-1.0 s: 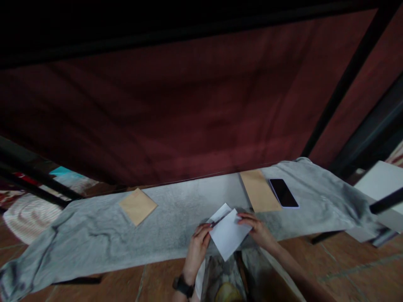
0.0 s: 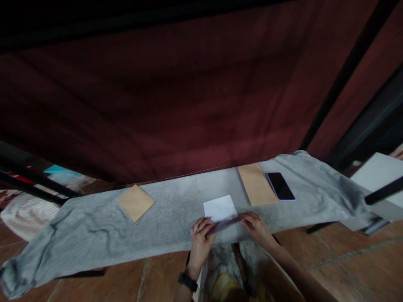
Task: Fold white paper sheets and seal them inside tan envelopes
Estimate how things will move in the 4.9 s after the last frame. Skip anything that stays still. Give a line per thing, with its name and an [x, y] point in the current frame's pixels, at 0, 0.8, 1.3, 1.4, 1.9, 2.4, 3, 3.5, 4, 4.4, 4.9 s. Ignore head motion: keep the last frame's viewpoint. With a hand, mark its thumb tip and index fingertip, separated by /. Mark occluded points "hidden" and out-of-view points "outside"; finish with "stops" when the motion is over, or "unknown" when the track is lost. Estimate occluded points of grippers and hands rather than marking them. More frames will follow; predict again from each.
folded white paper sheet: [221, 214] [219, 211] [218, 205] [218, 205] [218, 210] [221, 206] [217, 206] [219, 209] stops
left hand: [211, 232]/[215, 226] [207, 219]/[204, 213] [222, 220]/[223, 205] [218, 218]/[218, 204] [209, 216]/[206, 205] [221, 211]/[216, 201] [209, 216]/[208, 203] [210, 215]/[208, 203] [209, 213]/[206, 203] [209, 211]/[207, 205] [209, 207]/[208, 206]
right hand: [243, 222]/[239, 222] [236, 210]/[234, 205] [219, 213]/[216, 203] [222, 212]/[220, 202] [230, 212]/[230, 199] [232, 211]/[230, 200] [216, 214]/[216, 203] [229, 211]/[229, 199] [225, 223]/[224, 210] [224, 224]/[224, 210] unknown

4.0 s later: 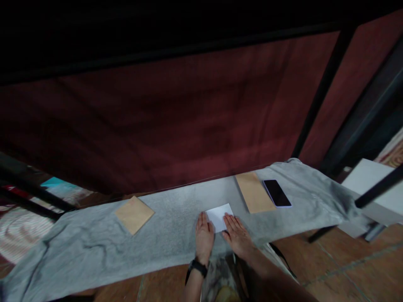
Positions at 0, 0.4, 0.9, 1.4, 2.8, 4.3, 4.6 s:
left hand: [209, 222]/[205, 212] [208, 220]/[206, 214] [208, 215]/[208, 214] [208, 222]/[203, 208] [228, 231]/[223, 217] [215, 224]/[215, 210] [215, 224]/[214, 211]

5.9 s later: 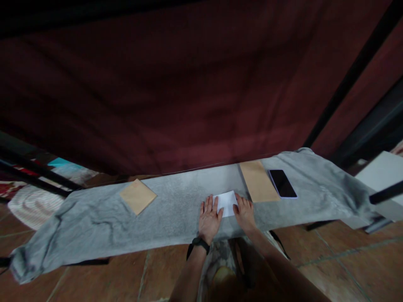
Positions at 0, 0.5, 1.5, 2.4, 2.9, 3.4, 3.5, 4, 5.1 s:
left hand: [221, 210]/[217, 199] [224, 212]/[218, 199] [222, 211]/[217, 199] [216, 208]/[216, 197] [214, 210]/[215, 198] [218, 209]/[216, 197] [219, 209]/[216, 197] [220, 209]/[215, 197] [240, 206]/[238, 197]
right hand: [236, 205]/[235, 195] [236, 206]/[233, 198] [232, 211]/[232, 199] [233, 209]/[231, 198] [220, 207]/[220, 196] [229, 204]/[229, 193] [229, 204]/[230, 193] [231, 204]/[232, 194] [234, 217]/[233, 207]

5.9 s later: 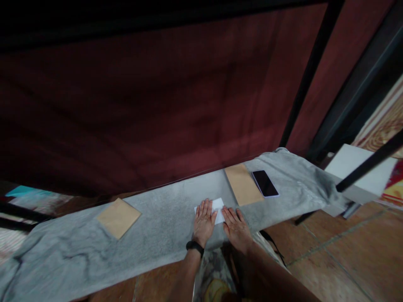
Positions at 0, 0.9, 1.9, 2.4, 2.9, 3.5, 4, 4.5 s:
left hand: [214, 214]/[212, 202] [219, 226]/[217, 212] unknown
right hand: [226, 224]/[221, 212] [226, 225]/[222, 212] [234, 231]/[227, 219] [223, 223]/[219, 215] [219, 210]/[217, 200] [229, 230]/[222, 219] stops

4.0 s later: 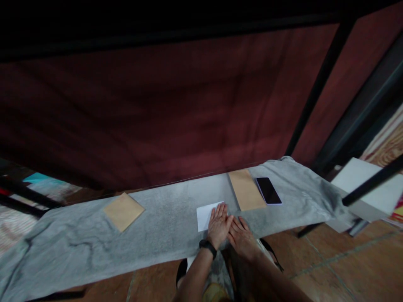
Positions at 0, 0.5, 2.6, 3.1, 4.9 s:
folded white paper sheet: [210, 216] [215, 213] [211, 217] [205, 216] [214, 208]
left hand: [231, 217]/[228, 207] [216, 217]/[214, 205] [201, 222]/[193, 206] [199, 220]/[198, 207] unknown
right hand: [228, 234]/[223, 223] [228, 234]/[223, 221] [226, 218]/[226, 209] [211, 222]/[207, 213] [215, 221]/[214, 208]

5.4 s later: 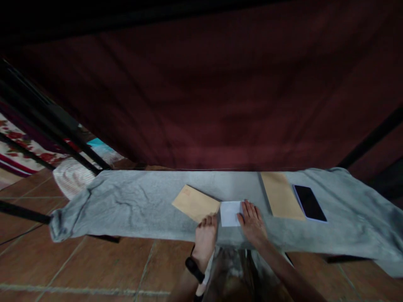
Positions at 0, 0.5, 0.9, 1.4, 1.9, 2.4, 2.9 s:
tan envelope: [196, 205] [215, 213] [220, 219] stops
left hand: [208, 225]/[214, 217] [234, 238]/[232, 213] [228, 245]/[233, 207] [234, 242]/[234, 207] [236, 242]/[234, 205] [237, 243]/[235, 205] [241, 243]/[241, 207]
right hand: [241, 216]/[242, 204] [237, 221]/[229, 215] [242, 221]/[236, 217] [248, 218]/[246, 211] [250, 219]/[246, 214] [243, 218]/[243, 221] [243, 216]/[241, 215]

